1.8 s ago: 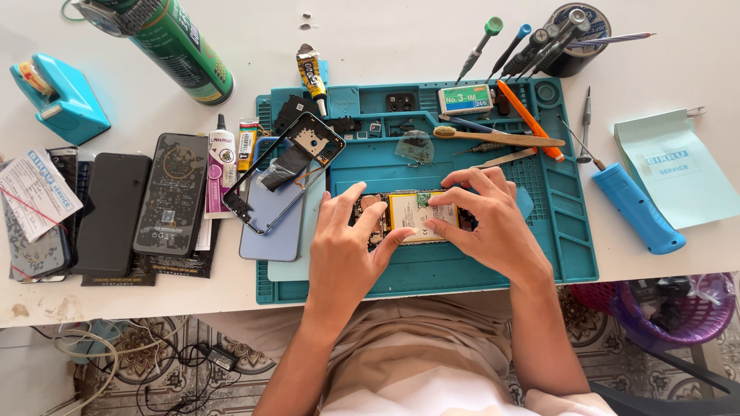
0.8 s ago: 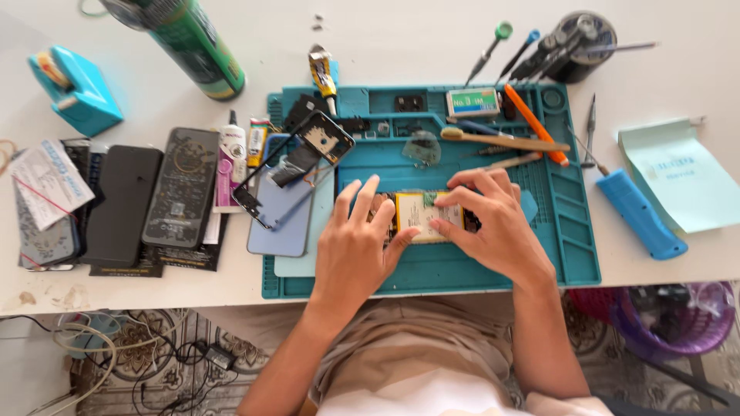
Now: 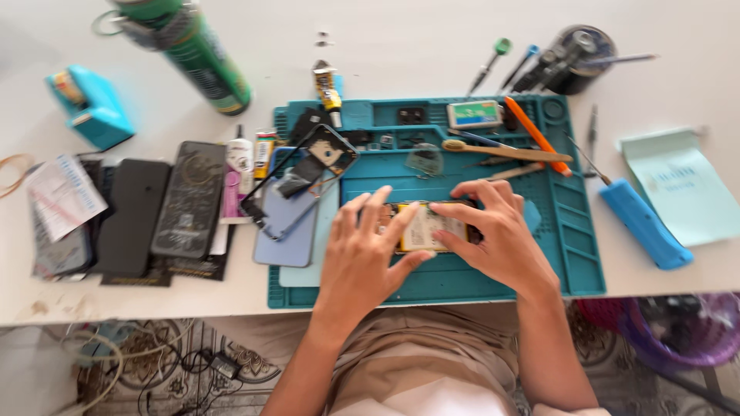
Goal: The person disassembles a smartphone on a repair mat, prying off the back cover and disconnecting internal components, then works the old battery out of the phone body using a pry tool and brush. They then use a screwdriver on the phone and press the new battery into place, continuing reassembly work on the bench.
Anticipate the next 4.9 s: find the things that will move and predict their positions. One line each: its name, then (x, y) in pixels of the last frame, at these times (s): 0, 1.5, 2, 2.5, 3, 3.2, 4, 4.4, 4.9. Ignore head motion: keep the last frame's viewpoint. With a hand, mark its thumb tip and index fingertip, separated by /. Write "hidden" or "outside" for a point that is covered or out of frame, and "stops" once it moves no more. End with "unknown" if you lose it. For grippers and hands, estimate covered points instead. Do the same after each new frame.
wooden toothbrush: (508, 151) (508, 151) (508, 151) (508, 151) (508, 151) (508, 151) (508, 151) (507, 145) (441, 207)
left hand: (428, 255)/(408, 207) (442, 257)/(412, 203) (438, 253)/(399, 198) (418, 264)/(393, 209) (446, 294)/(388, 221) (447, 288)/(391, 221) (397, 247)/(369, 224) (421, 288)/(384, 201) (407, 253)/(377, 231)
right hand: (437, 236)/(434, 210) (481, 220)/(487, 205) (465, 227)/(468, 219) (433, 243)/(436, 223) (433, 242)/(441, 226) (435, 241)/(441, 226) (529, 185)/(535, 168) (526, 148)/(530, 147) (446, 208)/(472, 206)

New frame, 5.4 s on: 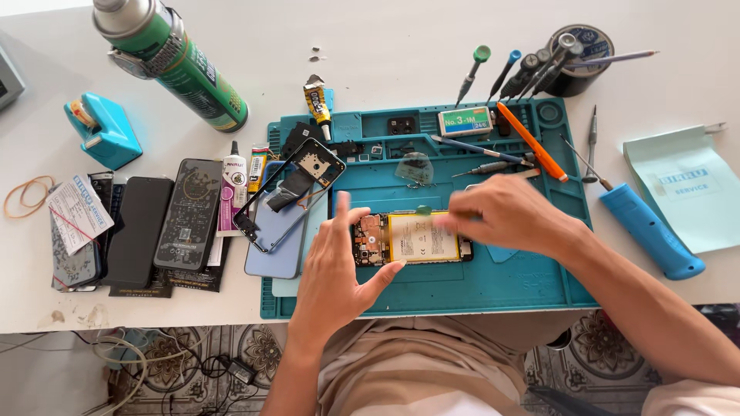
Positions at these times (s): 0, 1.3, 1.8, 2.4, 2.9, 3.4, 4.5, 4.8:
wooden toothbrush: (449, 222) (446, 214) (449, 208) (455, 202) (461, 191) (456, 195) (461, 200) (444, 210)
left hand: (402, 263)/(355, 204) (418, 279)/(357, 225) (413, 276)/(355, 231) (421, 273)/(384, 224) (420, 272)/(383, 232) (423, 284)/(385, 234) (444, 260)/(389, 197) (433, 280)/(389, 236)
right hand: (442, 229)/(471, 228) (447, 219)/(463, 219) (461, 210)/(471, 213) (466, 202)/(473, 204) (473, 191)/(481, 192) (470, 195)/(481, 197) (470, 207)/(499, 206) (449, 217)/(485, 220)

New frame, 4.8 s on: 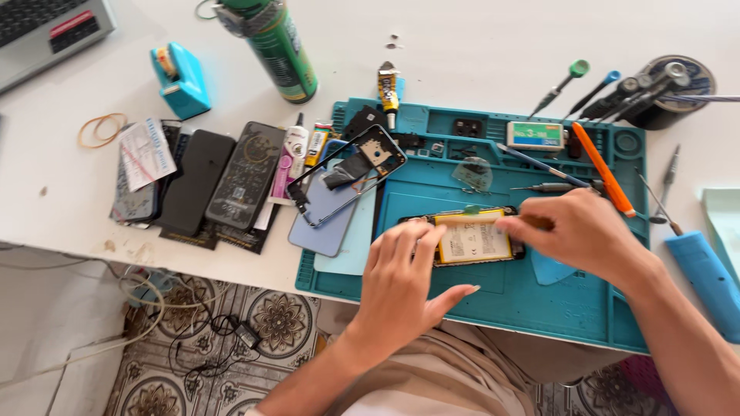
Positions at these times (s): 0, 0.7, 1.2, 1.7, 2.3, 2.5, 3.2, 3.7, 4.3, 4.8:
wooden toothbrush: (495, 220) (501, 208) (502, 219) (490, 222) (488, 242) (478, 249) (484, 230) (483, 215) (475, 251) (467, 247)
left hand: (475, 287)/(439, 234) (468, 288)/(447, 280) (467, 288)/(448, 277) (468, 290)/(447, 280) (465, 297)/(445, 304) (466, 296)/(447, 301) (466, 292)/(447, 291) stops
right hand: (498, 228)/(534, 238) (502, 223)/(529, 233) (508, 230)/(527, 221) (498, 225)/(522, 234) (493, 227)/(522, 238) (487, 232)/(512, 243) (488, 224)/(509, 238) (491, 218)/(515, 231) (482, 233)/(504, 241) (475, 235)/(497, 243)

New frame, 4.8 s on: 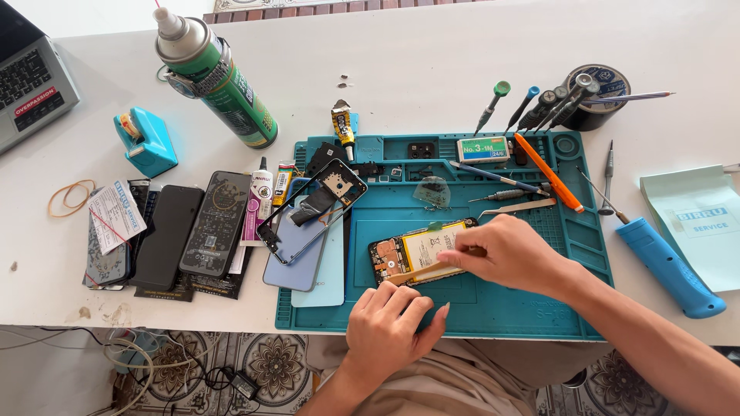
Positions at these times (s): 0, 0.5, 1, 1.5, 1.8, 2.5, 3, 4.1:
wooden toothbrush: (441, 265) (448, 267) (449, 259) (457, 242) (474, 240) (501, 233) (498, 224) (513, 211)
left hand: (443, 308)/(424, 308) (443, 307)/(425, 309) (442, 308)/(424, 309) (440, 307)/(422, 312) (437, 302)/(424, 290) (442, 304)/(428, 296) (443, 307)/(427, 300) (444, 308)/(429, 304)
right hand: (445, 252)/(468, 257) (451, 251)/(476, 253) (455, 240)/(477, 245) (464, 226)/(489, 235) (488, 218)/(510, 233) (501, 204)/(515, 206) (499, 198)/(516, 201) (524, 186)/(533, 189)

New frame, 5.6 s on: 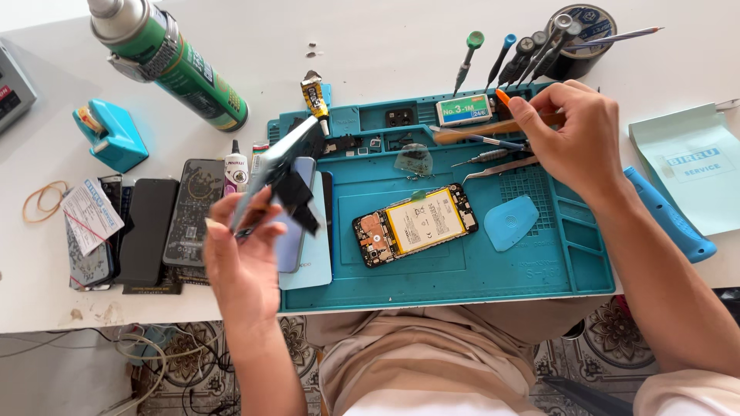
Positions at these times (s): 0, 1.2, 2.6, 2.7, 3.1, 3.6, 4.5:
wooden toothbrush: (498, 128) (482, 150) stops
phone mid-frame with black flap: (277, 177) (393, 200) (420, 229) (414, 233) (422, 239) (425, 245) (425, 252)
left hand: (212, 227)/(238, 197) (423, 248)/(419, 204) (376, 228)/(389, 222) (378, 230)/(389, 220) (389, 233)/(397, 225) (385, 231)/(393, 220) (397, 236)/(401, 226)
right hand: (514, 104)/(529, 111) (437, 232)/(426, 170) (440, 216)/(429, 196) (438, 220)/(435, 182) (446, 231)/(430, 221) (431, 233)/(436, 221) (436, 253)/(412, 235)

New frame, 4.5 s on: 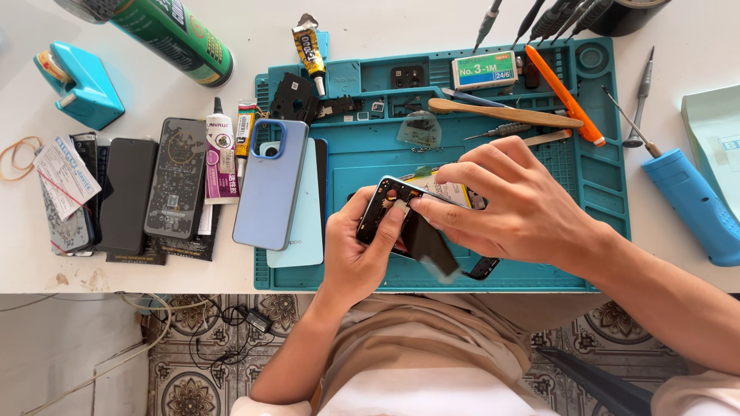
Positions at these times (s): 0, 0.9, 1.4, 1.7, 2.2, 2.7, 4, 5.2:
phone mid-frame with black flap: (430, 226) (432, 225) (432, 221) (432, 221) (433, 223) (434, 223) (435, 225) (438, 206)
left hand: (400, 207)/(405, 197) (405, 210)/(410, 196) (406, 211)/(408, 193) (407, 210)/(408, 192) (409, 211)/(408, 195) (408, 211)/(408, 198) (381, 211)/(404, 202) (347, 226)/(338, 214)
right hand: (442, 228)/(417, 209) (448, 213)/(446, 204) (447, 206)/(448, 196) (448, 206)/(449, 195) (453, 210)/(446, 199) (461, 185)/(450, 177) (453, 205)/(460, 212) (440, 239)/(436, 222)

